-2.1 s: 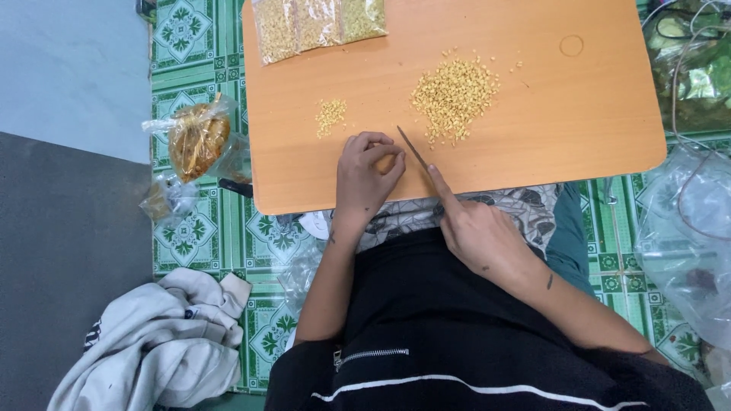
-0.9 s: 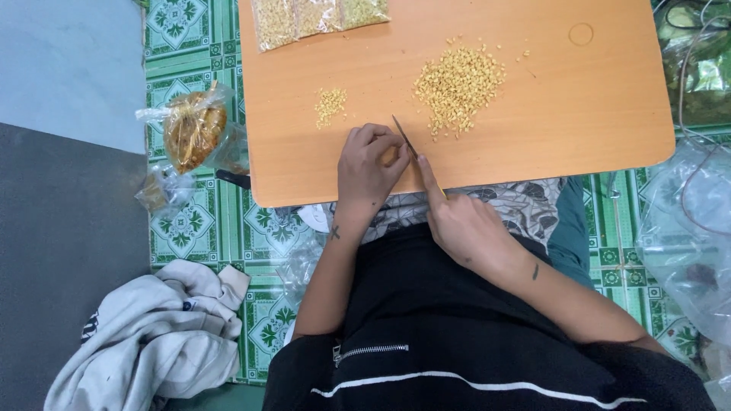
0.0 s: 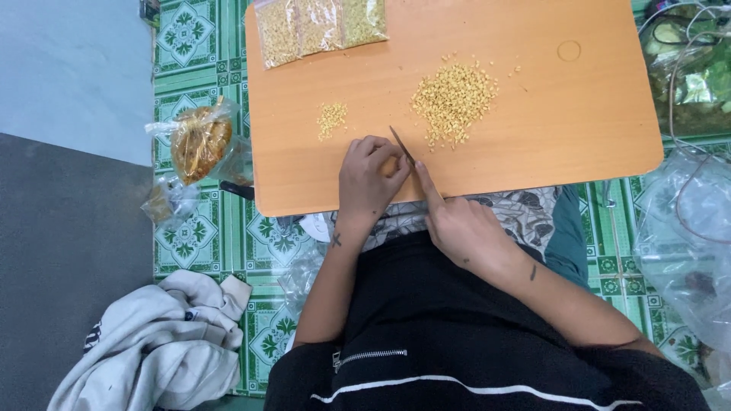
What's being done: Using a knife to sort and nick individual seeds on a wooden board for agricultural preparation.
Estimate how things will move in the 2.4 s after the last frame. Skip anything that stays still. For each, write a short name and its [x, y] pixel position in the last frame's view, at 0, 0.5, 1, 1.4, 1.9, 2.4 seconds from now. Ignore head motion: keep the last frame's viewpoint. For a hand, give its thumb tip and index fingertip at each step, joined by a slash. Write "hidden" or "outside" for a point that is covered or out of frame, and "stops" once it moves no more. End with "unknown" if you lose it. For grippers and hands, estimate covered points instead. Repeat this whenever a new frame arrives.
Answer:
yellow-handled knife: [418, 167] [421, 162] [409, 173] [415, 175] [515, 120] [577, 77]
left hand: [399, 157]/[399, 159] [404, 157]/[399, 156] [377, 146]/[372, 156] [379, 162]/[402, 147] [358, 149]/[349, 124] [362, 140]/[355, 158]
right hand: [432, 216]/[423, 167] [442, 210]/[428, 159] [439, 206]/[418, 180] [442, 202]/[423, 186] [536, 166]/[528, 129] [572, 105]/[563, 102]

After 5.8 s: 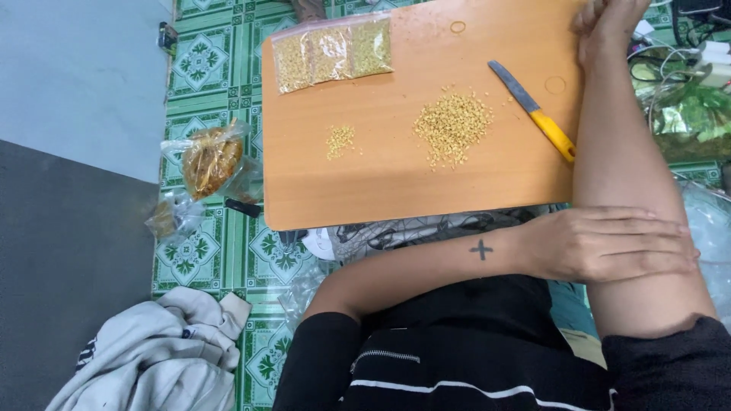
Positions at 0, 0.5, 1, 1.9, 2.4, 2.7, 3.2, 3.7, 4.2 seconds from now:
black smartphone: hidden hidden hidden hidden hidden hidden hidden [254, 200] [255, 282]
left hand: [641, 266]/[692, 258] [582, 348]/[699, 290] outside/[422, 403] [157, 343]/[133, 352] [207, 238]/[190, 231] [278, 226]/[268, 224] [273, 218]/[258, 215] [268, 215]/[250, 209] [267, 288]/[237, 279]

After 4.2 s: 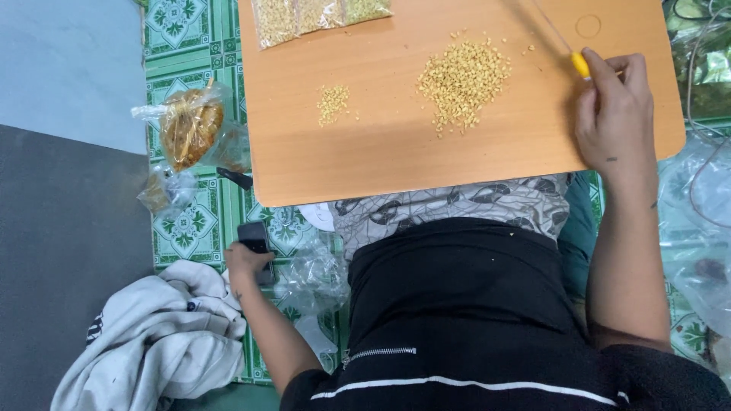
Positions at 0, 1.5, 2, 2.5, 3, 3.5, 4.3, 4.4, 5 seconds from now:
yellow-handled knife: [570, 50] [586, 48] [596, 52] [441, 159] [430, 162] [423, 163] stops
left hand: [270, 257]/[239, 248] [458, 106]/[459, 113] [399, 147]/[393, 146] [395, 148]/[394, 142] [394, 145]/[394, 145] [393, 146]/[392, 147] [393, 151]/[385, 156] stops
right hand: [592, 86]/[587, 54] [598, 74]/[595, 53] [594, 87]/[613, 57] [470, 199]/[448, 155] [458, 207]/[437, 158] [454, 208]/[431, 160] [452, 209]/[431, 160] [451, 209]/[432, 161] [448, 204]/[431, 159]

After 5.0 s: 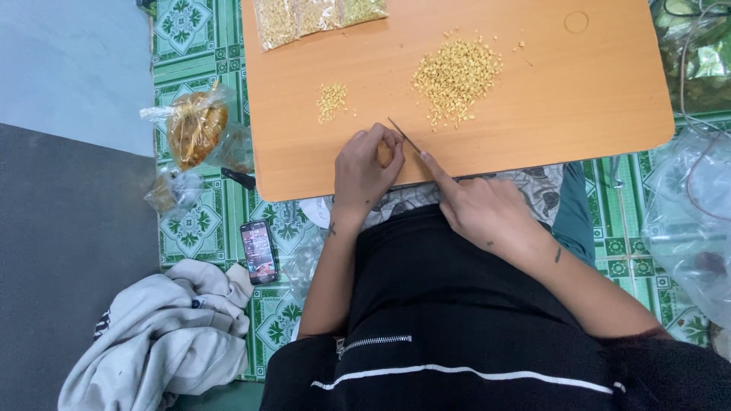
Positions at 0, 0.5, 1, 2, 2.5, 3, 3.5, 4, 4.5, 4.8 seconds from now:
yellow-handled knife: [421, 153] [418, 149] [419, 149] [409, 162] [419, 158] [427, 163] [429, 163] [428, 165] [446, 168] [442, 165]
left hand: [396, 147]/[389, 152] [397, 146]/[391, 150] [398, 142]/[391, 148] [384, 152]/[351, 124] [386, 133]/[368, 122] [357, 128]/[349, 116] [330, 115]/[342, 106] [393, 155]/[401, 148] [379, 145]/[389, 135] [387, 144]/[388, 143]
right hand: [449, 199]/[433, 155] [443, 190]/[427, 151] [447, 192]/[428, 148] [444, 190]/[417, 165] [449, 184]/[423, 159] [458, 191]/[439, 166] [459, 191]/[442, 166] [460, 193]/[441, 170] [477, 194]/[460, 167] [473, 195]/[454, 163]

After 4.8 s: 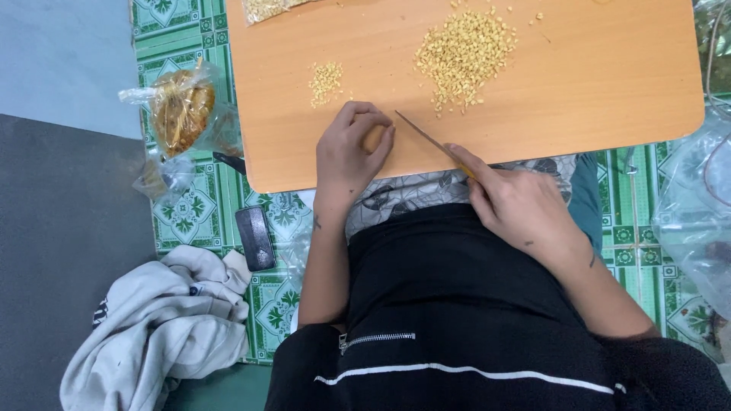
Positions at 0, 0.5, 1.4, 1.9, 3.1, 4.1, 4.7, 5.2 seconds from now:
yellow-handled knife: [447, 151] [446, 152] [432, 148] [433, 148] [432, 148] [424, 147] [423, 147] [450, 131]
left hand: [387, 128]/[388, 126] [390, 128]/[394, 126] [390, 128]/[390, 128] [381, 130]/[381, 126] [389, 131]/[391, 135] [375, 124]/[384, 116] [378, 127]/[389, 111] [380, 125]/[385, 102]
right hand: [479, 183]/[459, 148] [478, 183]/[458, 149] [464, 184]/[438, 150] [464, 183]/[438, 150] [463, 184]/[438, 149] [452, 189]/[429, 148] [453, 188]/[428, 148] [470, 166]/[448, 127]

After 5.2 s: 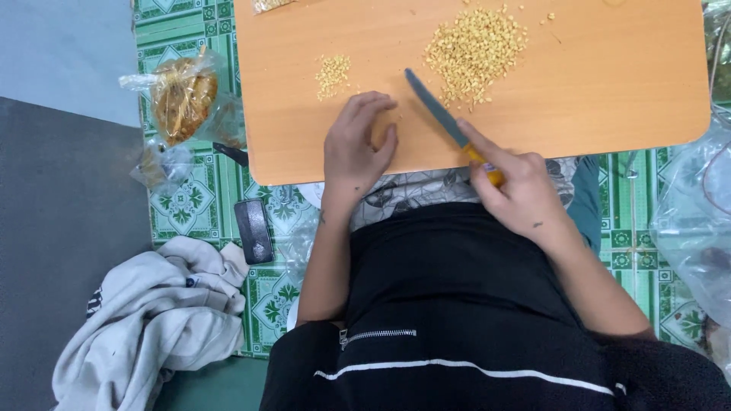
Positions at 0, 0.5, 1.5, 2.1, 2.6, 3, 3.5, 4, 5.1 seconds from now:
yellow-handled knife: [458, 132] [586, 55] [616, 26] [606, 23] [612, 24] [616, 27] [615, 29] [609, 29] [465, 122]
left hand: [388, 124]/[394, 101] [380, 109]/[379, 108] [445, 106]/[452, 92] [449, 92]/[436, 98] [393, 96]/[390, 99] [424, 101]/[428, 86] [441, 100]/[448, 89] [441, 102]/[436, 100] [403, 116]/[393, 120]
right hand: [477, 168]/[457, 128] [590, 92]/[596, 33] [621, 60]/[630, 3] [615, 65]/[619, 6] [616, 64]/[627, 4] [619, 63]/[633, 2] [618, 61]/[629, 1] [615, 64]/[623, 4] [495, 160]/[473, 114]

